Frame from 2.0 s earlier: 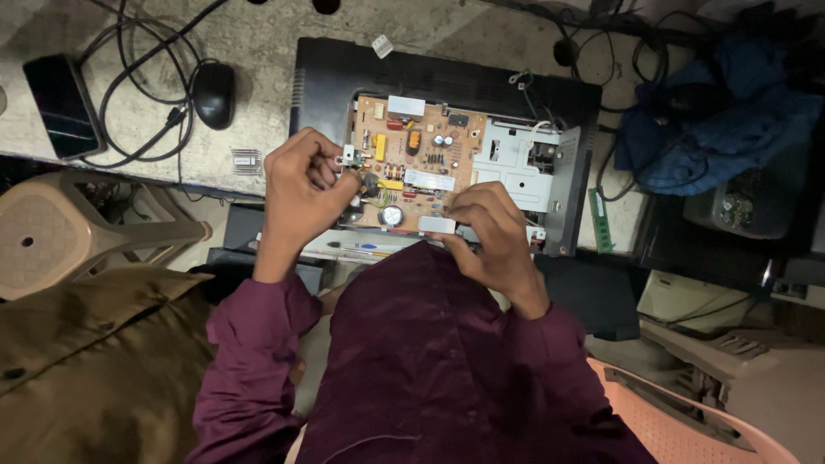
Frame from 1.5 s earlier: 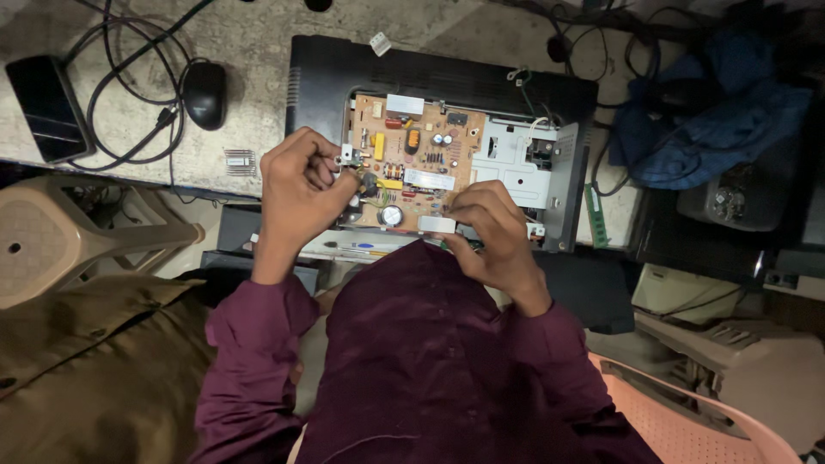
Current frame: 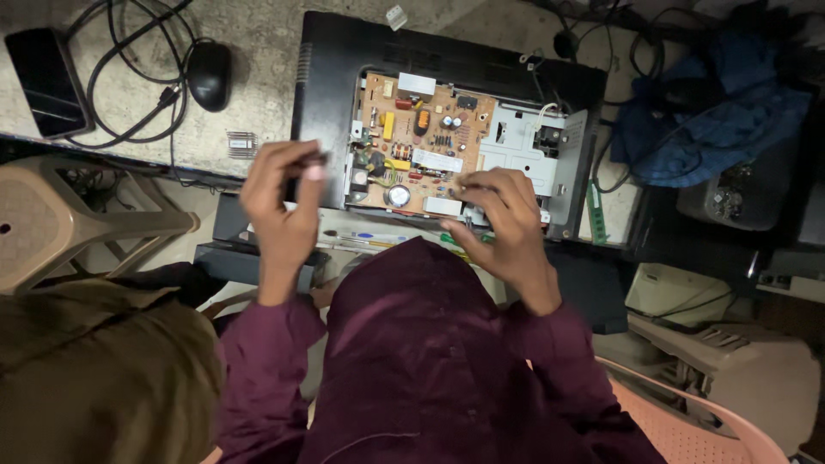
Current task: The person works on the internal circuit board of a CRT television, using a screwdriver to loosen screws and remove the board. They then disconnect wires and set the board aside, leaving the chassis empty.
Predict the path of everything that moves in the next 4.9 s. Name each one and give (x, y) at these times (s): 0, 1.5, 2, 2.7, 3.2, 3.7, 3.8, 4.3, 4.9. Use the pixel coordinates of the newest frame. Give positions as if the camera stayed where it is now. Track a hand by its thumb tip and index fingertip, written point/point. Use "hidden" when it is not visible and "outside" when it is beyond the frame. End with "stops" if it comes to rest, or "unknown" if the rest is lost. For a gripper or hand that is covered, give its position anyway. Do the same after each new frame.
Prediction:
black device chassis with exposed circuit board: (449, 129) (493, 140) (531, 156) (541, 155) (532, 151) (506, 140) (492, 140) (460, 130) (450, 128)
left hand: (317, 164)/(315, 147) (313, 158)/(324, 181) (364, 147)/(370, 179) (374, 143)/(370, 181) (368, 143)/(360, 153) (367, 133)/(358, 79) (336, 126)/(338, 80) (304, 122)/(320, 91) (293, 129)/(308, 95)
right hand: (444, 221)/(463, 197) (633, 207)/(642, 155) (688, 213)/(680, 191) (692, 211)/(684, 188) (689, 207)/(677, 183) (634, 208)/(645, 153) (615, 205)/(637, 148) (580, 187)/(608, 129) (570, 178)/(599, 127)

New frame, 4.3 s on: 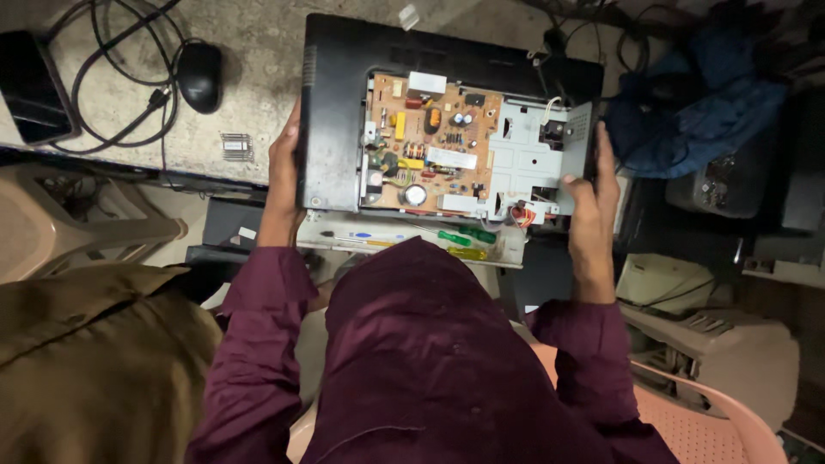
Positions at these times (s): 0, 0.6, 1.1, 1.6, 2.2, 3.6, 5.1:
left hand: (293, 122)/(308, 91) (283, 129)/(296, 95) (304, 161)/(291, 98) (304, 158)/(286, 119) (340, 190)/(345, 167) (348, 210)/(349, 173) (354, 196)/(357, 145)
right hand: (571, 179)/(596, 121) (561, 171)/(588, 119) (560, 173)/(588, 123) (560, 168)/(592, 136) (430, 208)/(438, 182) (364, 200)/(363, 162) (458, 248)/(457, 240)

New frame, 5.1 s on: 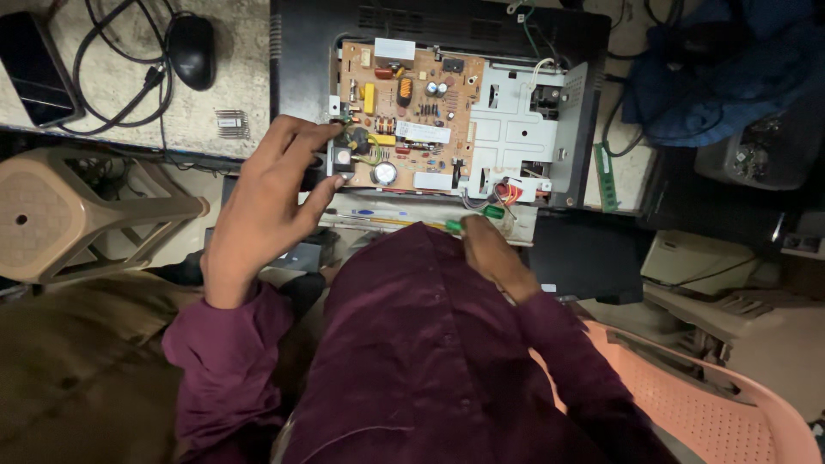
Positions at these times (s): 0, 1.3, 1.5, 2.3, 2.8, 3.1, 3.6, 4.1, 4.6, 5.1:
long green-handled screwdriver: (428, 223) (494, 189) (478, 193) (473, 199) (471, 207) (451, 241) (441, 239) (446, 248) (459, 240) (466, 242)
right hand: (463, 232)/(462, 224) (573, 219)/(584, 190) (551, 222)/(558, 200) (542, 229)/(543, 206) (541, 247)/(542, 222) (497, 297)/(502, 267) (480, 289)/(478, 259) (534, 316)/(488, 264) (564, 314)/(498, 242) (531, 330)/(503, 251)

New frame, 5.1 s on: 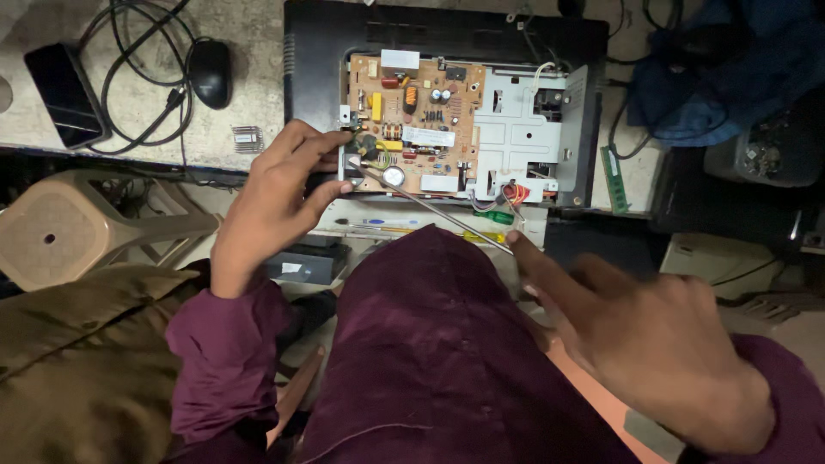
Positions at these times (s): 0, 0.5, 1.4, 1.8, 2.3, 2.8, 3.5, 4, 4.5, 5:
long green-handled screwdriver: (480, 236) (472, 238) (455, 231) (438, 237) (431, 243) (483, 245) hidden hidden hidden hidden
right hand: (548, 317)/(517, 239) (553, 326)/(502, 236) (500, 277)/(488, 244) (485, 290)/(474, 253) (466, 284)/(457, 250) (505, 261)/(503, 246) (430, 250)/(436, 245) (437, 193)/(444, 176) (440, 194)/(453, 178) (441, 198)/(454, 176)

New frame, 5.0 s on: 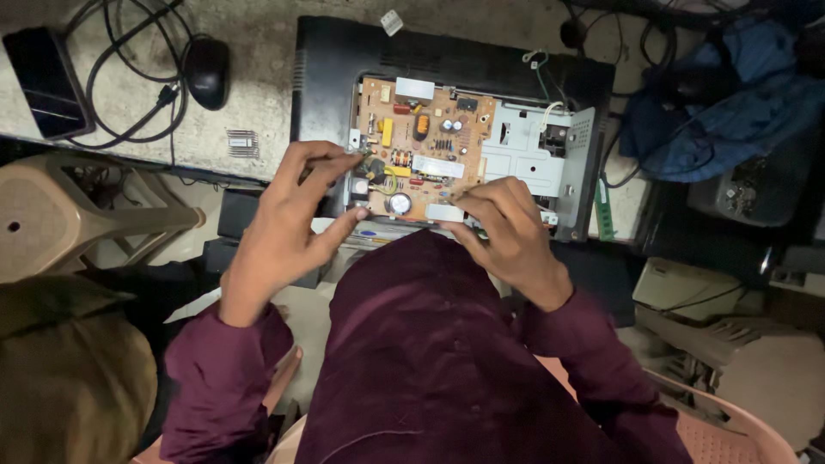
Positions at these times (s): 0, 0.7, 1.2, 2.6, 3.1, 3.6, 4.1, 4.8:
left hand: (359, 211)/(357, 158) (354, 210)/(355, 158) (365, 219)/(362, 169) (429, 232)/(412, 174) (403, 222)/(361, 152) (340, 194)/(319, 119) (349, 166)/(333, 126) (315, 154)/(326, 124)
right hand: (445, 225)/(460, 206) (451, 221)/(462, 204) (468, 214)/(472, 194) (518, 172)/(508, 141) (484, 161)/(488, 164) (466, 171)/(479, 173) (476, 165)/(484, 173) (477, 160)/(484, 166)

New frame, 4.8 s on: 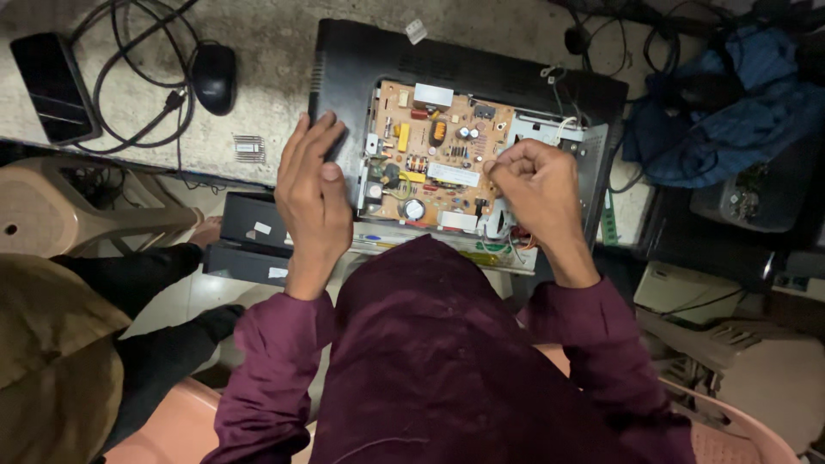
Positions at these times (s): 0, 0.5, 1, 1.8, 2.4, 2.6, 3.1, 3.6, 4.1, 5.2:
left hand: (329, 154)/(338, 124) (336, 151)/(337, 128) (340, 152)/(343, 131) (342, 152)/(346, 132) (341, 155)/(343, 134) (338, 154)/(340, 133) (360, 192)/(363, 148) (368, 198)/(367, 160) (368, 196)/(368, 157) (444, 196)/(447, 161)
right hand: (488, 161)/(494, 167) (488, 162)/(491, 168) (488, 169)/(493, 170) (487, 171)/(493, 175) (486, 168)/(494, 172) (497, 173)/(513, 171) (396, 224)/(408, 200) (398, 220)/(413, 199) (442, 217)/(461, 185) (482, 167)/(488, 160)

